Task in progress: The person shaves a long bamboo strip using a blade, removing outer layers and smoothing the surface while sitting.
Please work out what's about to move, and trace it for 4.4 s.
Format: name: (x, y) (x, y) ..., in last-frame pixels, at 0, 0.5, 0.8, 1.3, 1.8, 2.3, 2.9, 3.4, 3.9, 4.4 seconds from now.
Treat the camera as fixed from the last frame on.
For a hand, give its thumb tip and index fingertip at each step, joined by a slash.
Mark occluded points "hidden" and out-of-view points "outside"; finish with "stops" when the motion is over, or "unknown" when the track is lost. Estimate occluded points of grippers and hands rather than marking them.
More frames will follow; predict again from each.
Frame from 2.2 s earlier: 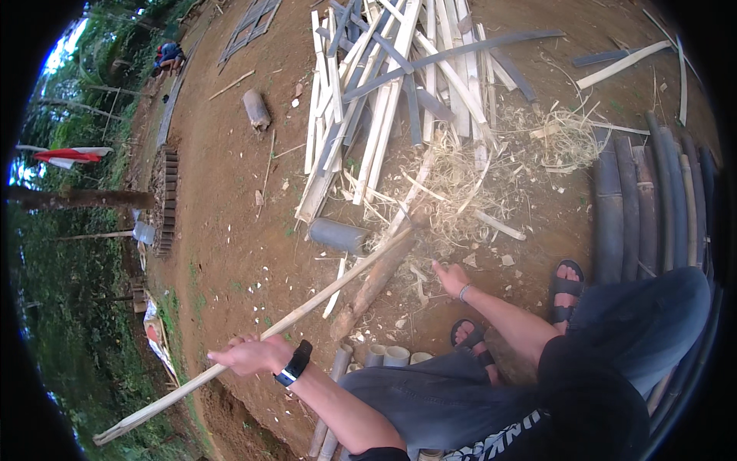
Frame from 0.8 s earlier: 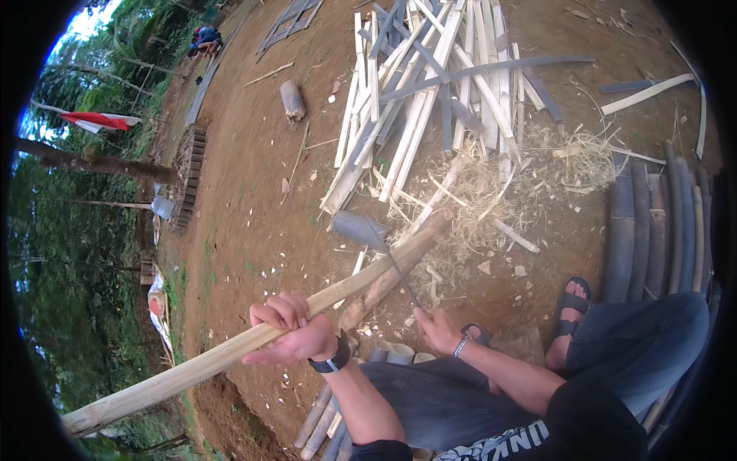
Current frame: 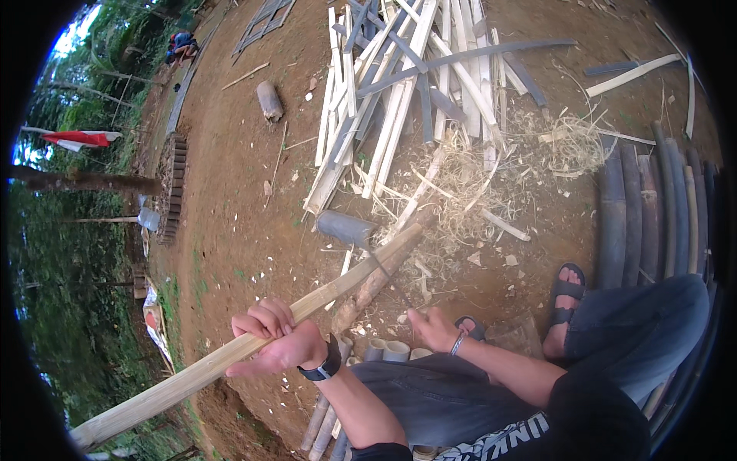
long bamboo strip: (288, 316) (299, 316) (286, 319) (214, 376) (239, 391) (263, 370) (271, 363) (281, 349) (278, 348) (286, 339)
machete: (390, 278) (397, 266) (383, 265) (404, 210) (405, 281) (364, 296) (393, 279) (405, 258) (361, 282) (427, 240)
left hand: (226, 378)/(262, 337) (232, 383)/(270, 338) (219, 371)/(252, 336) (115, 396)/(129, 387) (146, 431)/(181, 433) (175, 453)/(197, 421) (174, 457)/(198, 427) (170, 452)/(195, 423) stops
right hand: (409, 312)/(425, 334) (413, 300)/(427, 327) (423, 301)/(446, 302) (477, 249)/(496, 238) (445, 314)/(461, 331) (414, 319)/(433, 331) (422, 300)/(439, 322) (416, 291)/(431, 313) (413, 302)/(433, 318) (434, 258)/(448, 282)

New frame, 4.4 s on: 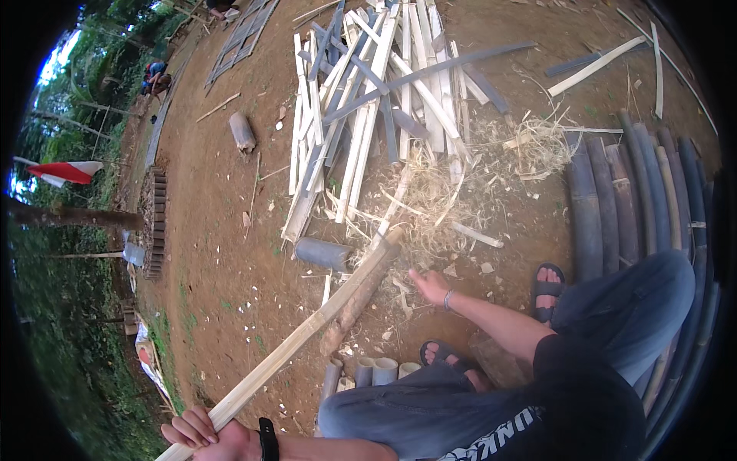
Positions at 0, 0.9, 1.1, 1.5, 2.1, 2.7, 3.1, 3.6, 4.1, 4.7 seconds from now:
long bamboo strip: (271, 363) (276, 347) (271, 345) (261, 344) (224, 389) (208, 398) (204, 403) (222, 459) (218, 430) outside
machete: (401, 257) (392, 268) (395, 245) (398, 266) (414, 244) (427, 154) (418, 183) (413, 184) (422, 205) (389, 231)
left hand: outside/(194, 446) (169, 445)/(186, 421) (165, 438)/(180, 414) (159, 432)/(172, 407) outside/(143, 444) unknown
right hand: (409, 274)/(426, 296) (412, 278)/(435, 297) (408, 269)/(429, 291) (412, 283)/(429, 291) (424, 264)/(440, 275) (427, 254)/(426, 246) (419, 269)/(426, 261) (420, 269)/(430, 268) (436, 264)/(446, 256) (432, 316)/(439, 301)

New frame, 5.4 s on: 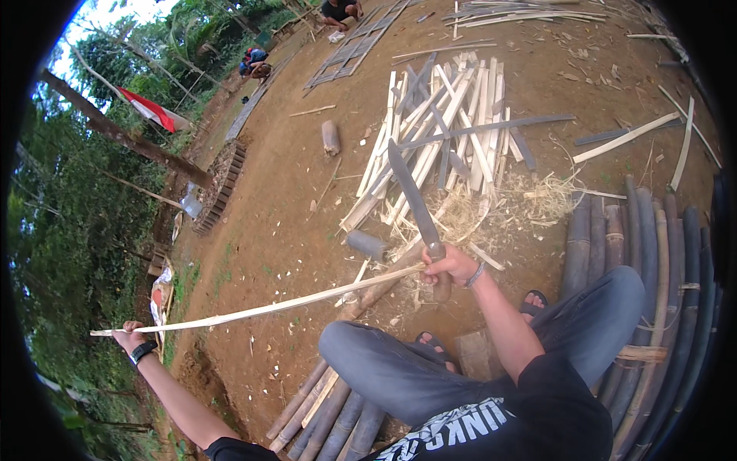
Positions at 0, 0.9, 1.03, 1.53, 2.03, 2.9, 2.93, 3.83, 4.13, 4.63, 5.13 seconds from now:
long bamboo strip: (253, 312) (244, 317) (253, 329) (251, 332) (261, 323) (277, 327) (277, 328) (245, 230) (328, 220) (280, 186) (238, 200)
machete: (415, 199) (418, 212) (412, 209) (400, 233) (418, 212) (438, 200) (438, 200) (464, 202) (465, 195) (466, 182) (449, 206)
left hand: (110, 331)/(125, 328) (109, 363)/(129, 353) (110, 364)/(133, 358) (105, 365)/(130, 361) (125, 373)/(147, 365) (152, 389)/(171, 379) (152, 389)/(171, 379) (130, 146)/(161, 154) (173, 132)/(202, 138) (188, 148)/(223, 151) (236, 188)/(257, 194)
right hand: (429, 271)/(432, 262) (423, 266)/(430, 265) (421, 269)/(431, 270) (411, 280)/(421, 264) (400, 274)/(412, 258) (396, 270)/(406, 266) (396, 269)/(406, 267) (454, 230)/(458, 234) (470, 234)/(476, 237) (464, 227)/(469, 238) (450, 246)/(456, 255)

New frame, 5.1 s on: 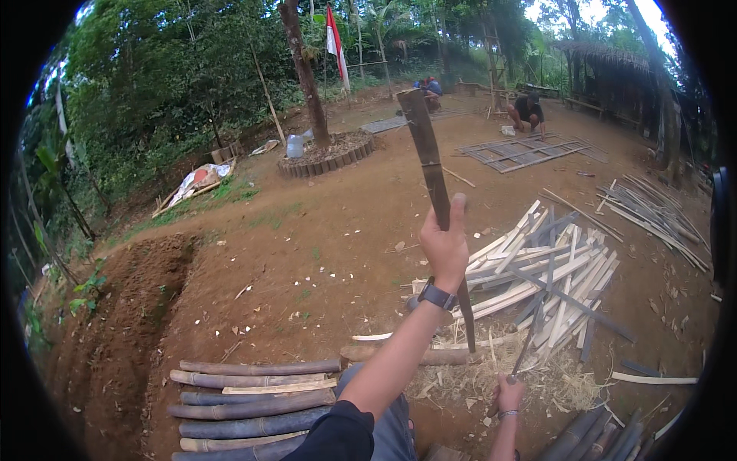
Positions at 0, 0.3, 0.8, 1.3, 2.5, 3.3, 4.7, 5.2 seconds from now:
long bamboo strip: (441, 207) (473, 191) (465, 210) (436, 235) (401, 297) (430, 280) (450, 284) (509, 282)
machete: (526, 343) (529, 342) (531, 343) (529, 344) (464, 367) (465, 349) (501, 332) (481, 353)
left hand: (455, 199)/(457, 219) (487, 187)/(482, 208) (459, 185)/(464, 199) (442, 207)/(450, 212) (335, 264)/(362, 262) (393, 249)/(408, 263) (422, 241)/(428, 260) (503, 238)/(492, 258)
right hand: (502, 373)/(498, 383) (501, 372)/(499, 382) (502, 374)/(501, 383) (501, 375)/(496, 387) (461, 390)/(453, 410) (464, 379)/(451, 395) (486, 367)/(464, 385) (474, 377)/(460, 395)

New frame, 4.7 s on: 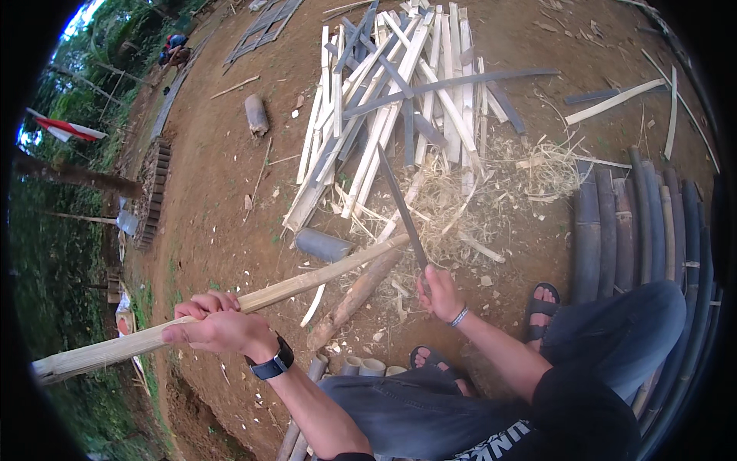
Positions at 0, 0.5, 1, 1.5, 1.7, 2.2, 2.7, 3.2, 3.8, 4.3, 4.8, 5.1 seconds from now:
long bamboo strip: (253, 301) (296, 247) (295, 253) (273, 274) (277, 266) (276, 266) (273, 266) (266, 272) (275, 264) (269, 271) (271, 272) (252, 314)
machete: (402, 210) (406, 242) (412, 217) (403, 241) (412, 247) (403, 239) (421, 216) (405, 247) (419, 254) (416, 234) (420, 252) (422, 233)
left hand: (161, 337)/(201, 319) (162, 264)/(226, 254) (158, 287)/(218, 270) (159, 314)/(207, 293) (158, 309)/(210, 288) (159, 302)/(211, 281) (157, 300)/(210, 279) (156, 299)/(209, 273) (160, 303)/(216, 279) (156, 308)/(207, 285) (164, 312)/(213, 288) (166, 358)/(202, 332)
right hand: (425, 267)/(424, 300) (426, 273)/(432, 303) (434, 271)/(434, 302) (425, 268)/(430, 297) (425, 274)/(432, 300) (421, 270)/(424, 300) (438, 269)/(435, 294) (421, 272)/(428, 299) (434, 283)/(445, 305) (434, 279)/(440, 304) (437, 283)/(452, 304) (434, 279)/(451, 284)

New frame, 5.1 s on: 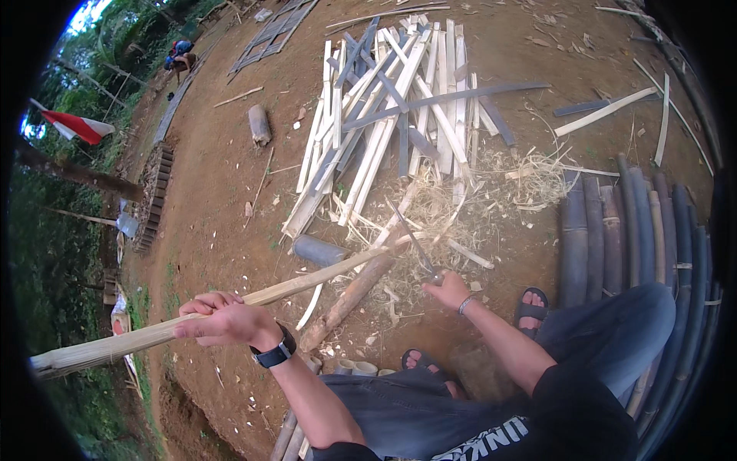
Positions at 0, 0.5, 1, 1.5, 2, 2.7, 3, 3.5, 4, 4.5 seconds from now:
long bamboo strip: (253, 300) (232, 311) (238, 309) (236, 302) (237, 299) (241, 300) (250, 298) (269, 308) stops
machete: (413, 240) (414, 257) (389, 254) (366, 246) (386, 230) (389, 255) (371, 258) (334, 273) (378, 270) (377, 270)
left hand: (172, 334)/(206, 315) (199, 332)/(219, 303) (199, 333)/(227, 307) (201, 321)/(234, 297) (207, 322)/(243, 292) (208, 325)/(243, 295) (204, 328)/(240, 298) (208, 352)/(241, 323) (205, 350)/(237, 321) (209, 355)/(242, 324)
right hand: (424, 284)/(441, 289) (436, 292)/(449, 291) (412, 288)/(422, 312) (393, 287)/(401, 313) (415, 276)/(415, 306) (411, 286)/(413, 313) (396, 289)/(404, 316) (372, 308)/(392, 326) (391, 284)/(405, 314) (388, 292)/(407, 314)

